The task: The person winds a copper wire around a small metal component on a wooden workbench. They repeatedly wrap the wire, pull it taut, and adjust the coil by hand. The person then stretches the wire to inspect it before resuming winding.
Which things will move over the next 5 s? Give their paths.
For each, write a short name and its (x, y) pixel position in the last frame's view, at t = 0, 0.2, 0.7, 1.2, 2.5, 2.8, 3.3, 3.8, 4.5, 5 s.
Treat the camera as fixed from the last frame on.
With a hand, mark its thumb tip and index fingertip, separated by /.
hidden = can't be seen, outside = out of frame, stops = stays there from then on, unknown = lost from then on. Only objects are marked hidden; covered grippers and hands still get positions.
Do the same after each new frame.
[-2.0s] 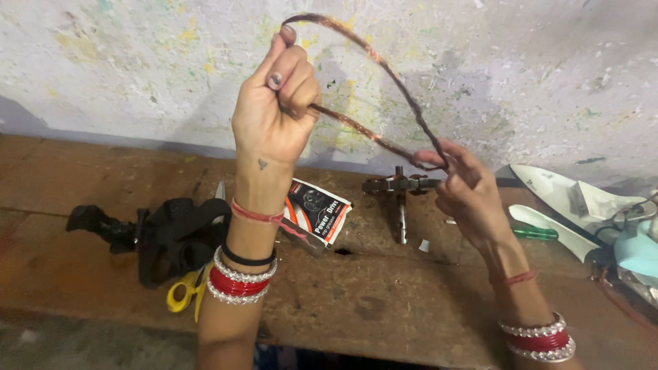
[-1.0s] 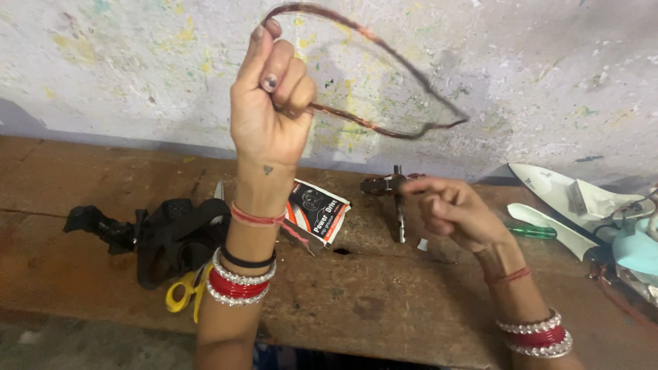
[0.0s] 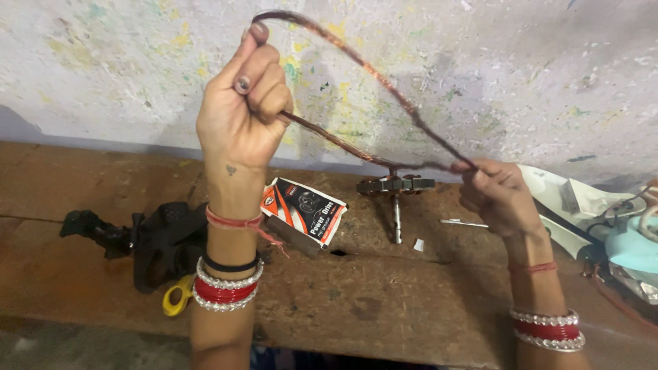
copper wire coil: (374, 74) (369, 80) (378, 96) (373, 126) (341, 180) (345, 180) (340, 182) (338, 180) (339, 178) (341, 171)
left hand: (244, 35)/(252, 36) (240, 36)/(248, 37) (264, 57)/(272, 65) (273, 103)/(277, 106) (416, 168)/(403, 181) (424, 162)/(416, 178) (423, 164)/(414, 176) (424, 160)/(422, 169) (433, 173)/(429, 167) (435, 173)/(435, 163)
right hand: (478, 175)/(458, 170) (472, 182)/(456, 185) (499, 153)/(488, 162) (486, 155)/(479, 167) (437, 171)/(428, 182) (441, 168)/(430, 179) (442, 172)/(432, 171) (437, 177)/(443, 170) (439, 173)/(444, 169) (443, 174)/(441, 190)

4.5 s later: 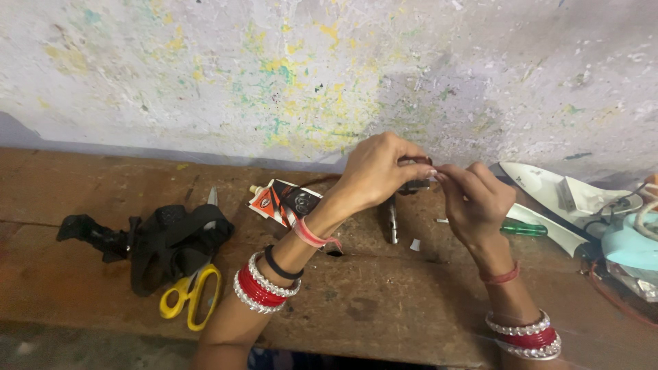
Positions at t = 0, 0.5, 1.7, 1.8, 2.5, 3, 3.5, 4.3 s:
copper wire coil: (337, 177) (339, 170) (331, 169) (332, 170) (324, 175) (328, 174) (330, 173) (323, 171)
left hand: (431, 171)/(428, 166) (433, 171)/(433, 161) (412, 160)/(411, 154) (416, 162)/(415, 155) (423, 168)/(424, 160) (420, 167)/(420, 160) (418, 173)/(415, 164) (415, 169)/(415, 163)
right hand: (438, 171)/(443, 168) (441, 172)/(440, 189) (445, 185)/(435, 188) (456, 173)/(446, 181) (456, 162)/(455, 153) (419, 175)/(433, 162) (433, 175)/(434, 176) (443, 182)/(432, 164)

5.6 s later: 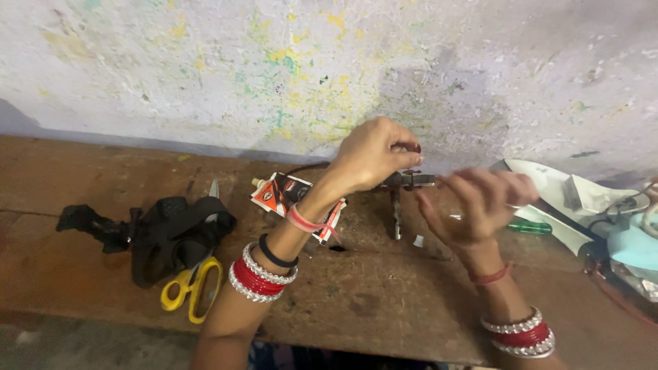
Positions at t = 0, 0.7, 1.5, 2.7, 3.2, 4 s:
right hand: (423, 188)/(449, 173) (451, 177)/(450, 162) (425, 171)/(436, 169) (427, 176)/(429, 171) (430, 172)/(432, 177) (424, 185)/(438, 177)

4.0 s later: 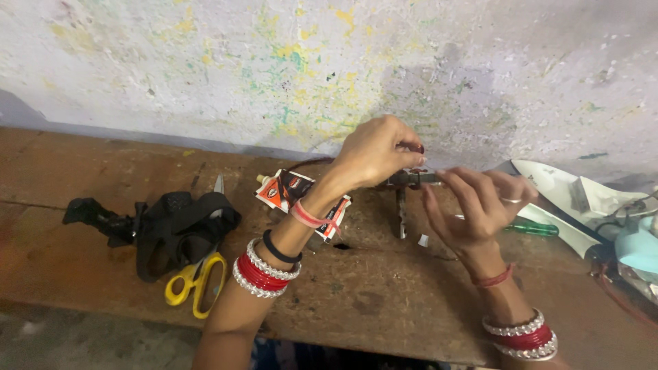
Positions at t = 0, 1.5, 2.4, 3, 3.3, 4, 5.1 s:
copper wire coil: (329, 159) (327, 160) (339, 170) (336, 164) (334, 160) (351, 196) (386, 160)
left hand: (420, 162)/(418, 152) (415, 164)/(413, 156) (435, 147)/(432, 158) (424, 112)/(436, 118) (417, 108)/(435, 104) (423, 123)/(436, 116) (404, 132)/(411, 115)
right hand: (430, 184)/(444, 177) (441, 179)/(434, 186) (457, 168)/(476, 152) (429, 124)/(414, 122) (430, 116)/(417, 124) (440, 130)/(425, 126) (389, 171)/(388, 140)

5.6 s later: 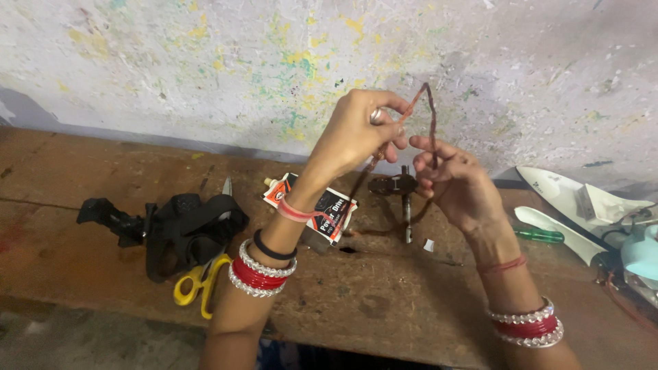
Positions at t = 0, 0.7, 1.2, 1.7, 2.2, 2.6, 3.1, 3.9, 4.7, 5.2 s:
copper wire coil: (374, 162) (421, 119) (400, 157) (412, 174) (420, 170) (395, 263) (395, 263) (398, 258) stops
left hand: (399, 127)/(409, 112) (371, 126)/(383, 118) (375, 130)/(377, 125) (405, 130)/(408, 129) (414, 131)/(417, 127) (414, 141)/(417, 140) (397, 160)/(403, 155) (411, 163)/(402, 157) (401, 167)/(410, 160) (409, 174)/(403, 160)
right hand: (434, 173)/(415, 145) (441, 145)/(427, 157) (415, 173)/(407, 187) (424, 192)/(393, 162) (417, 164)/(412, 143) (423, 156)/(425, 145) (420, 163)/(419, 156) (417, 165)/(412, 162) (428, 159)/(431, 153) (422, 161)/(427, 158)

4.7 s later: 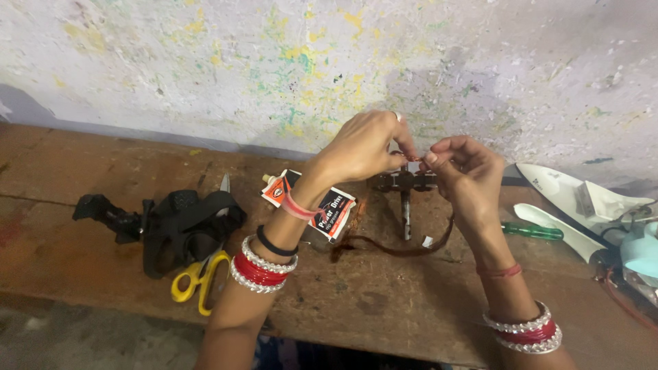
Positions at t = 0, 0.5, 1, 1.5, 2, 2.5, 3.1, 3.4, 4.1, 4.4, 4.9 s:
copper wire coil: (396, 252) (394, 254) (429, 123) (384, 123) (364, 97) (367, 93) (302, 140) (296, 135) (376, 118) (396, 162) (372, 128)
metal stator with shaft: (404, 183) (404, 183) (404, 183) (404, 183) (404, 183) (404, 183) (432, 186) (452, 198) (476, 213) stops
left hand: (401, 163)/(410, 156) (409, 170)/(403, 156) (386, 98)/(392, 110) (346, 105)/(343, 123) (247, 37)/(260, 46) (252, 50)/(265, 77) (273, 87)/(276, 113) (238, 57)/(251, 88) (308, 52)/(322, 77) (384, 118)/(378, 144) (323, 75)/(332, 90)
right hand: (428, 155)/(432, 149) (423, 158)/(427, 154) (414, 161)/(402, 168) (442, 151)/(423, 176) (449, 140)/(446, 169) (442, 152)/(434, 168) (465, 155)/(448, 151) (465, 156)/(454, 152) (372, 202)/(417, 116) (427, 185)/(392, 132) (411, 170)/(401, 187)

